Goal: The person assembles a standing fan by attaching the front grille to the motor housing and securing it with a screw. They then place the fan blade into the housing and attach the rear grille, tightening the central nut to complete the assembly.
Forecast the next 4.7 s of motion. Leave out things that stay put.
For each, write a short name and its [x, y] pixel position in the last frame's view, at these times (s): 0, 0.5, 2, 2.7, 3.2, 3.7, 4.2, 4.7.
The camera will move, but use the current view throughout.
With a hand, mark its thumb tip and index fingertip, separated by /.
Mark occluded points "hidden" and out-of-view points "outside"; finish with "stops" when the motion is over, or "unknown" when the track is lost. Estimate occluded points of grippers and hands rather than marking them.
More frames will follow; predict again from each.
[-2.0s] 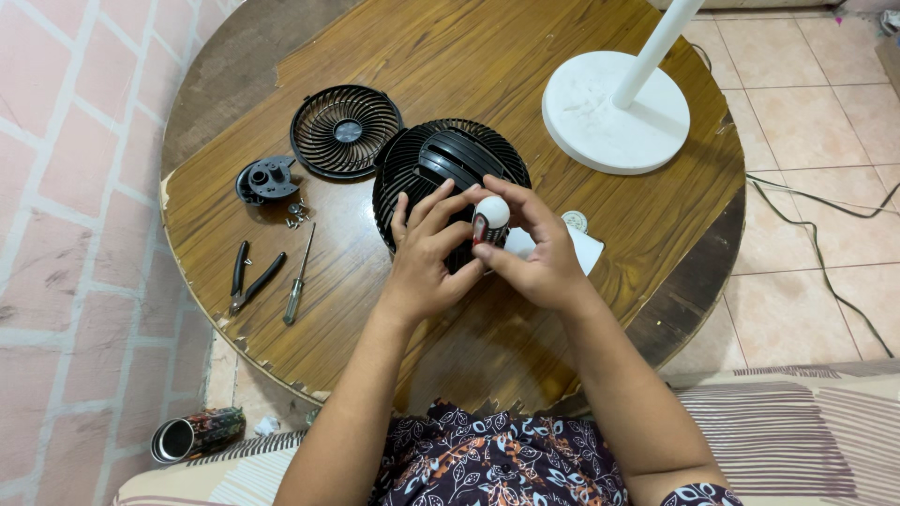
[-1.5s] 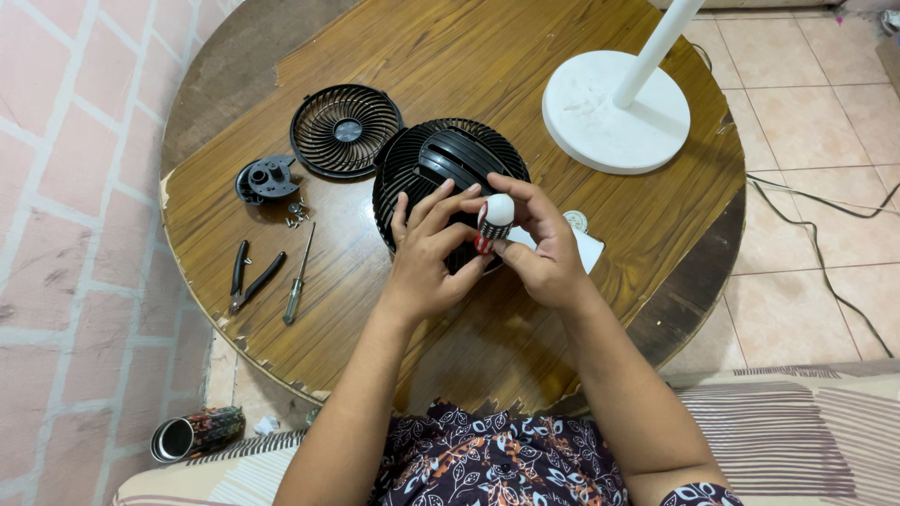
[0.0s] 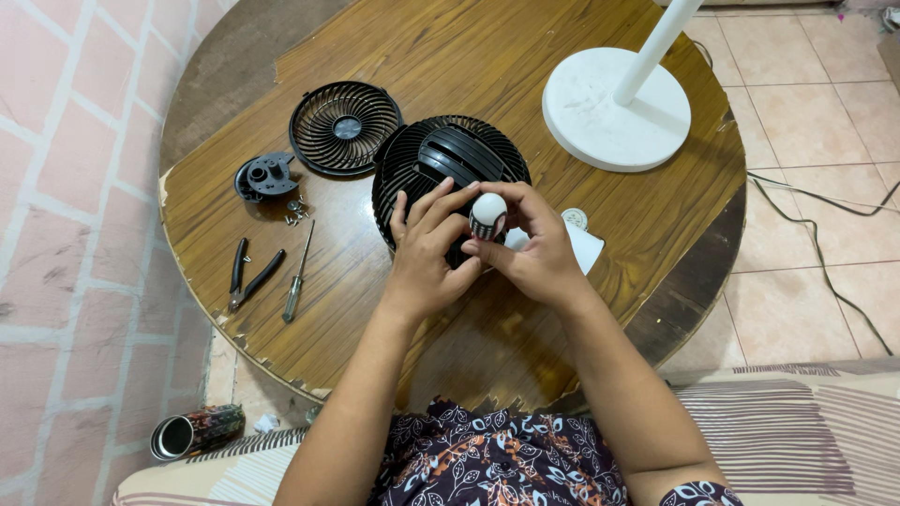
screwdriver with stars-and-stripes handle: [487, 228] [485, 228] [520, 208] [547, 205] [592, 232] [643, 226] [624, 223] [624, 215]
left hand: [481, 255]/[468, 242] [481, 251]/[471, 237] [461, 251]/[462, 237] [467, 245]/[455, 249] [469, 240]/[458, 240] [586, 240]/[574, 232] [616, 234]/[605, 228] [622, 231]/[614, 223]
right hand: [467, 246]/[481, 189] [473, 247]/[486, 181] [521, 208]/[546, 150] [567, 203]/[580, 170] [635, 234]/[626, 217] [647, 243]/[669, 232] [625, 237]/[646, 229] [619, 239]/[653, 218]

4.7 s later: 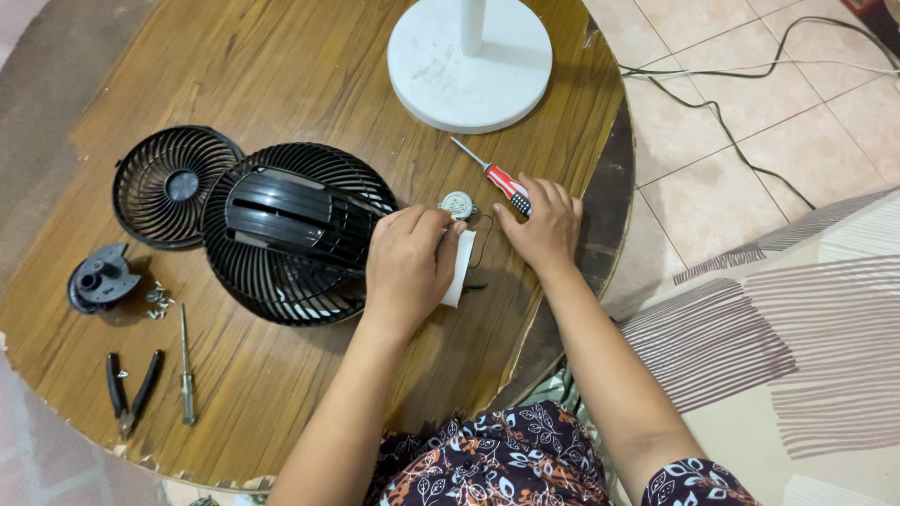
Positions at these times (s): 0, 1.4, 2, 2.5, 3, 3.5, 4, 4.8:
screwdriver with stars-and-stripes handle: [499, 179] [479, 190] stops
small metal screw: hidden [263, 345] [204, 367] [154, 324] [135, 309] hidden hidden hidden
left hand: [460, 225]/[449, 221] [248, 345]/[261, 328] [184, 379]/[138, 373] [180, 369]/[126, 362] [176, 367]/[127, 360] [172, 377]/[129, 359] [192, 382]/[159, 364] [333, 326]/[200, 301]
right hand: [498, 208]/[520, 177] [274, 347]/[270, 345] [195, 372]/[187, 365] [158, 328]/[159, 323] [143, 315]/[137, 307] [191, 346]/[153, 347] [253, 379]/[220, 385] [371, 300]/[333, 224]

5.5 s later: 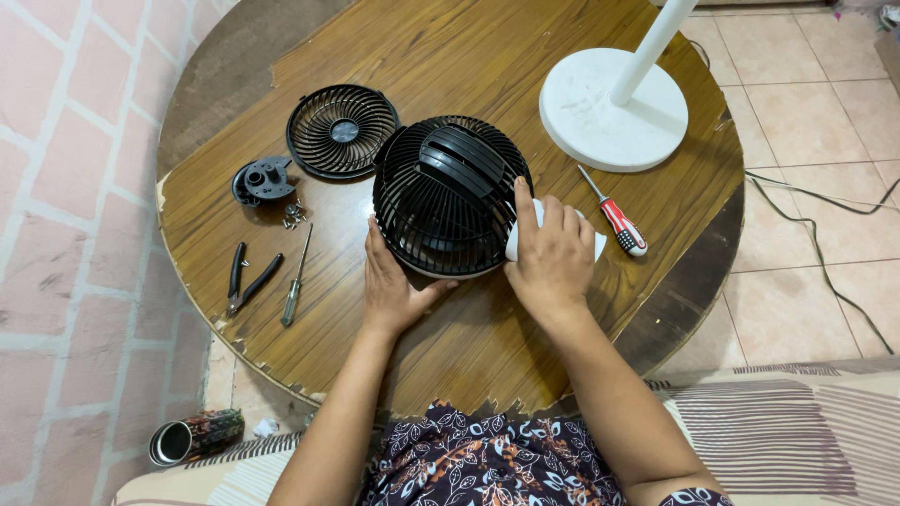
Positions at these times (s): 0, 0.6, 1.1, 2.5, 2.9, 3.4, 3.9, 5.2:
black fan head with white neck: [456, 197] [465, 178] [526, 164] [550, 172] [564, 173] stops
white plastic fan shroud ring: [450, 208] [447, 209] [408, 192] [398, 192] [398, 192] [402, 193] [392, 191] [337, 95]
black three-blade propeller: hidden hidden [453, 172] [520, 151] [549, 140] [543, 135] stops
left hand: [456, 286]/[365, 218] [457, 286]/[393, 230] [435, 264]/[367, 234] [431, 263]/[362, 240] [432, 264]/[362, 239] [432, 265]/[364, 240] [424, 266]/[353, 244] [360, 250]/[300, 217]
right hand: [519, 257]/[522, 181] [519, 260]/[556, 172] [518, 255]/[553, 199] [540, 252]/[619, 204] [529, 270]/[594, 208] [523, 273]/[550, 222] [480, 272]/[482, 241] [370, 165]/[366, 150]

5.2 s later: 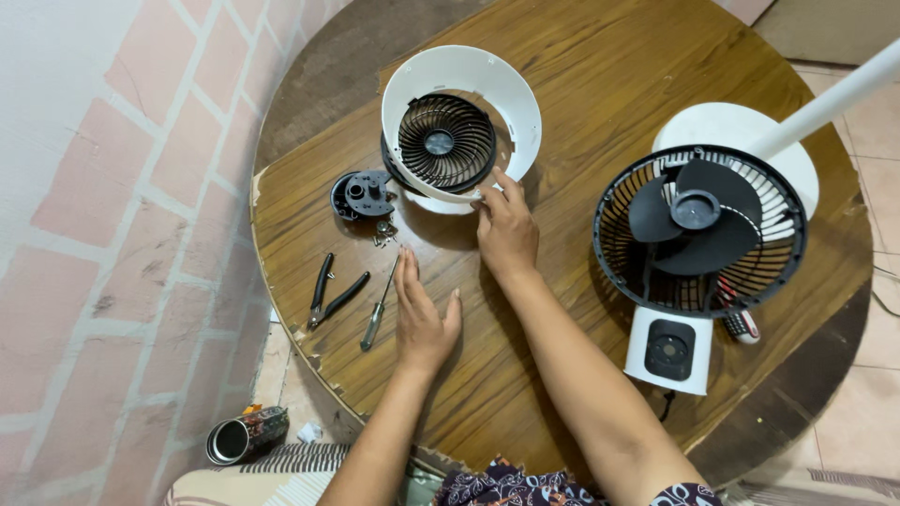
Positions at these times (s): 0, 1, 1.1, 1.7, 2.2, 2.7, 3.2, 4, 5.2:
black fan head with white neck: [696, 246] [696, 246] [696, 246] [696, 246] [696, 246] [668, 240] [617, 220] stops
black three-blade propeller: [695, 212] [695, 212] [695, 212] [695, 212] [695, 212] [666, 201] [613, 181] [626, 175] [643, 179]
left hand: [456, 293]/[407, 252] [456, 291]/[410, 249] [456, 292]/[412, 251] [481, 318]/[463, 282] [545, 334]/[535, 296] [576, 333]/[571, 290] [596, 356]/[576, 294] [559, 346]/[554, 296] [542, 340]/[554, 297]
right hand: [481, 205]/[481, 190] [470, 198]/[477, 164] [474, 205]/[485, 169] [534, 315]/[546, 285] [668, 326]/[742, 310] [638, 327]/[722, 303] [601, 311]/[668, 290] [592, 303]/[621, 292] [596, 305]/[619, 312]

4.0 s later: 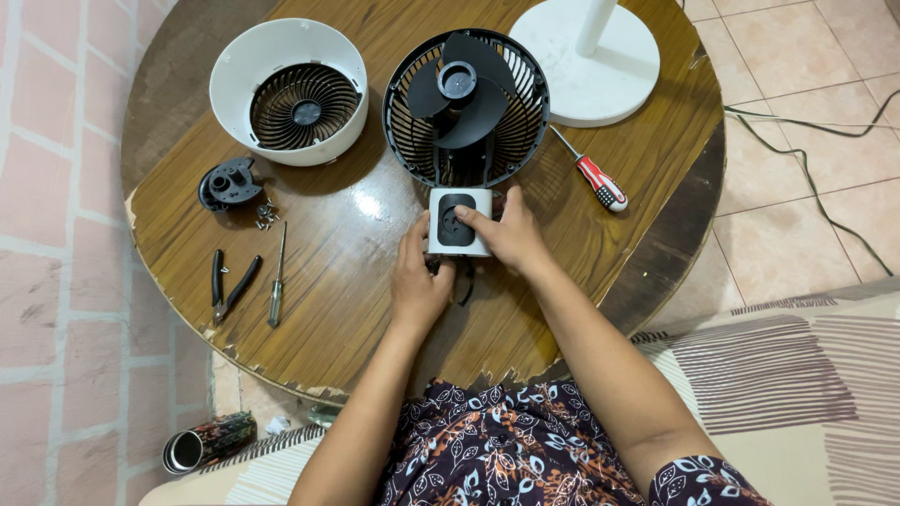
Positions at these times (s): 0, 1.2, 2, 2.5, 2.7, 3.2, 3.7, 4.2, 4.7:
black fan head with white neck: [465, 126] [470, 125] [476, 127] [483, 127] [487, 129] [467, 147] [452, 153] [449, 174] [454, 183]
black three-blade propeller: [457, 83] [473, 82] [493, 89] [511, 94] [517, 99] [497, 124] [482, 129] [497, 179] [503, 203]
left hand: [445, 259]/[423, 214] [428, 259]/[428, 216] [467, 275]/[406, 223] [405, 281]/[416, 214] [388, 279]/[414, 219] [392, 248]/[408, 209] [449, 222]/[374, 167] [433, 248]/[373, 177] [432, 229]/[388, 188]
right hand: [461, 211]/[495, 195] [467, 212]/[499, 214] [462, 216]/[488, 211] [468, 217]/[490, 209] [463, 221]/[493, 208] [443, 245]/[480, 236] [464, 252]/[487, 234] [485, 215]/[518, 149] [498, 230]/[522, 187]

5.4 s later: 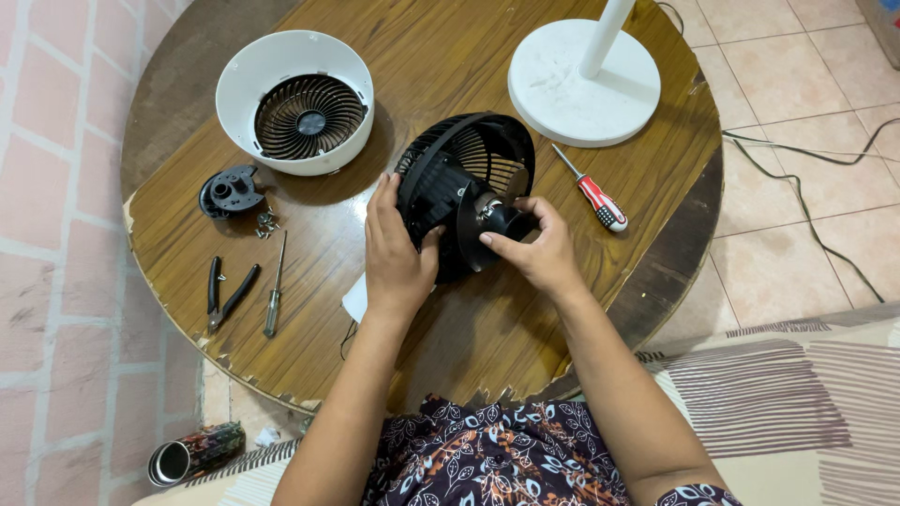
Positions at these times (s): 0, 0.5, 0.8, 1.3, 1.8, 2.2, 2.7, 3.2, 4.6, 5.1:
black fan head with white neck: [458, 201] [452, 204] [452, 204] [450, 203] [463, 196] [480, 202] stops
black three-blade propeller: [503, 222] [505, 224] [504, 225] [509, 228] [519, 224] [526, 228] [436, 230] [353, 224] [291, 109] [278, 116]
left hand: [435, 231]/[392, 178] [431, 231]/[392, 181] [430, 232]/[393, 183] [428, 227]/[392, 175] [440, 216]/[393, 162] [433, 203]/[413, 169] [353, 214]/[386, 199] [301, 242]/[306, 235] [310, 143]/[306, 135] [343, 170]/[344, 160]
right hand: [486, 238]/[510, 210] [488, 242]/[507, 216] [490, 244]/[510, 217] [501, 247]/[516, 214] [506, 243]/[516, 199] [507, 244]/[543, 207] [417, 253]/[449, 206] [338, 259]/[349, 199] [355, 218]/[353, 161] [366, 223]/[358, 166]

